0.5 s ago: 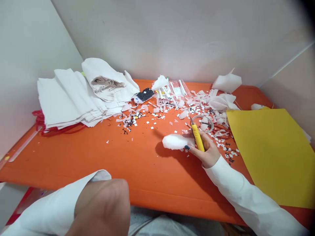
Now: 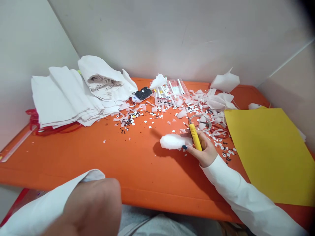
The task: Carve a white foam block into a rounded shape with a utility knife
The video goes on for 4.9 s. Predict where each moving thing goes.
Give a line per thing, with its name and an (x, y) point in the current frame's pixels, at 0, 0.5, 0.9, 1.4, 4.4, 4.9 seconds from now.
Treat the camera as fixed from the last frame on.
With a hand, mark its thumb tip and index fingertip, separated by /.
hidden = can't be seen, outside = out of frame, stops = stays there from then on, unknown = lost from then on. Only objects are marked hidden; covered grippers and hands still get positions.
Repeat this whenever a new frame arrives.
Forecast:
white carved foam piece: (173, 142) (174, 140) (174, 140) (174, 140) (160, 121) (158, 118)
yellow utility knife: (193, 132) (194, 132) (195, 132) (195, 133) (214, 128) (215, 129)
right hand: (183, 144)/(187, 132) (184, 143)/(189, 130) (185, 142)/(189, 131) (186, 143)/(189, 131) (213, 128)/(211, 122) (211, 130)/(211, 122)

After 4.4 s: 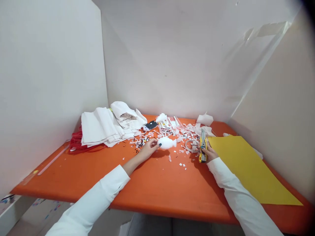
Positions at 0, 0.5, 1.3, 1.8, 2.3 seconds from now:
black and white packet: (151, 125) (151, 125) (151, 126) (151, 118) (147, 119)
white foam scrap: (161, 118) (161, 118) (161, 118) (159, 110) (159, 110)
left hand: (162, 145)/(159, 145) (160, 143)/(158, 143) (148, 131)/(146, 127) (149, 123)/(147, 123) (147, 124)/(144, 117)
right hand: (201, 146)/(201, 143) (201, 148)/(201, 143) (204, 147)/(207, 144) (205, 146)/(207, 144) unknown

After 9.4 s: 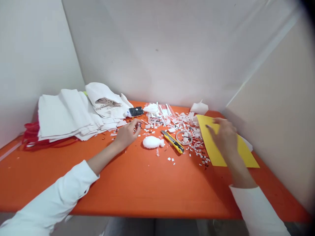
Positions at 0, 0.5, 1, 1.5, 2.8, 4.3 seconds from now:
yellow paper sheet: (219, 144) (224, 145) (229, 99) (159, 142) (167, 138) (169, 145)
left hand: (139, 128)/(141, 125) (133, 128)/(135, 127) (137, 126)/(139, 126) (139, 134)/(140, 129) (143, 137)/(145, 135) (149, 138)/(144, 140)
right hand: (208, 129)/(210, 125) (243, 142)/(246, 143) (236, 138)/(243, 131) (177, 159)/(171, 152) (200, 134)/(200, 130) (197, 139)/(183, 136)

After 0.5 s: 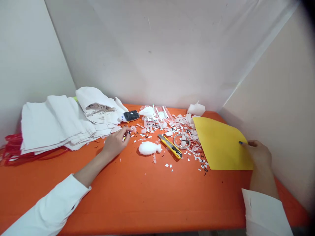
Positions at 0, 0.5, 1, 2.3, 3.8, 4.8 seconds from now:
yellow paper sheet: (222, 146) (225, 101) (155, 148) (163, 143) (165, 151) (167, 157)
left hand: (127, 134)/(129, 132) (131, 132)/(134, 131) (133, 140)/(135, 135) (137, 144)/(139, 142) (144, 144)/(139, 146) (148, 148)/(148, 146)
right hand: (241, 142)/(244, 143) (234, 141)/(242, 135) (175, 165)/(168, 158) (197, 137)/(197, 132) (194, 143)/(180, 140) (183, 148)/(182, 144)

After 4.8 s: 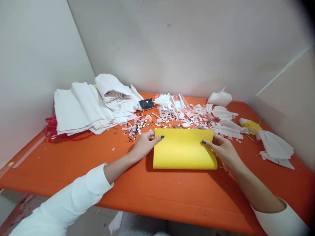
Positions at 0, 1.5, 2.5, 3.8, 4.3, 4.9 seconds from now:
yellow paper sheet: (185, 149) (182, 163) (174, 173) (170, 171) (171, 163) (172, 163)
left hand: (165, 138)/(164, 135) (178, 178)/(189, 161) (171, 150)/(167, 150) (170, 150)/(164, 147) (170, 149)/(165, 144) (170, 186)/(181, 164)
right hand: (203, 141)/(202, 136) (194, 148)/(193, 145) (191, 153)/(188, 148) (189, 161)/(184, 146) (162, 214)/(165, 175) (182, 214)/(178, 180)

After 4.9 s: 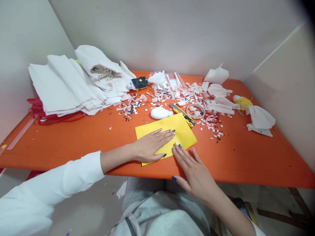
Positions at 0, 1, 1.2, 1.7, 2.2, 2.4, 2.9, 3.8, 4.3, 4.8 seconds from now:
yellow paper sheet: (166, 137) (164, 139) (166, 140) (167, 128) (176, 103) (162, 97) (168, 109) (168, 113) stops
red-handled scissors: hidden hidden hidden hidden hidden hidden hidden (221, 111) (229, 108) (239, 105)
thin tape roll: (195, 111) (195, 111) (195, 111) (195, 111) (195, 111) (195, 111) (195, 111) (195, 111) (205, 114) (214, 116)
left hand: (165, 155)/(175, 138) (152, 159)/(164, 143) (162, 139)/(162, 122) (157, 119)/(155, 111) (149, 109)/(160, 109) (154, 112)/(152, 105) (148, 108)/(158, 110) (141, 105)/(139, 106) (144, 109)/(143, 109) (149, 111)/(148, 107)
right hand: (175, 174)/(172, 150) (193, 161)/(192, 143) (192, 143)/(192, 130) (190, 120)/(189, 116) (204, 98)/(206, 102) (217, 94)/(212, 97) (218, 120)/(215, 121) (218, 116)/(217, 113) unknown

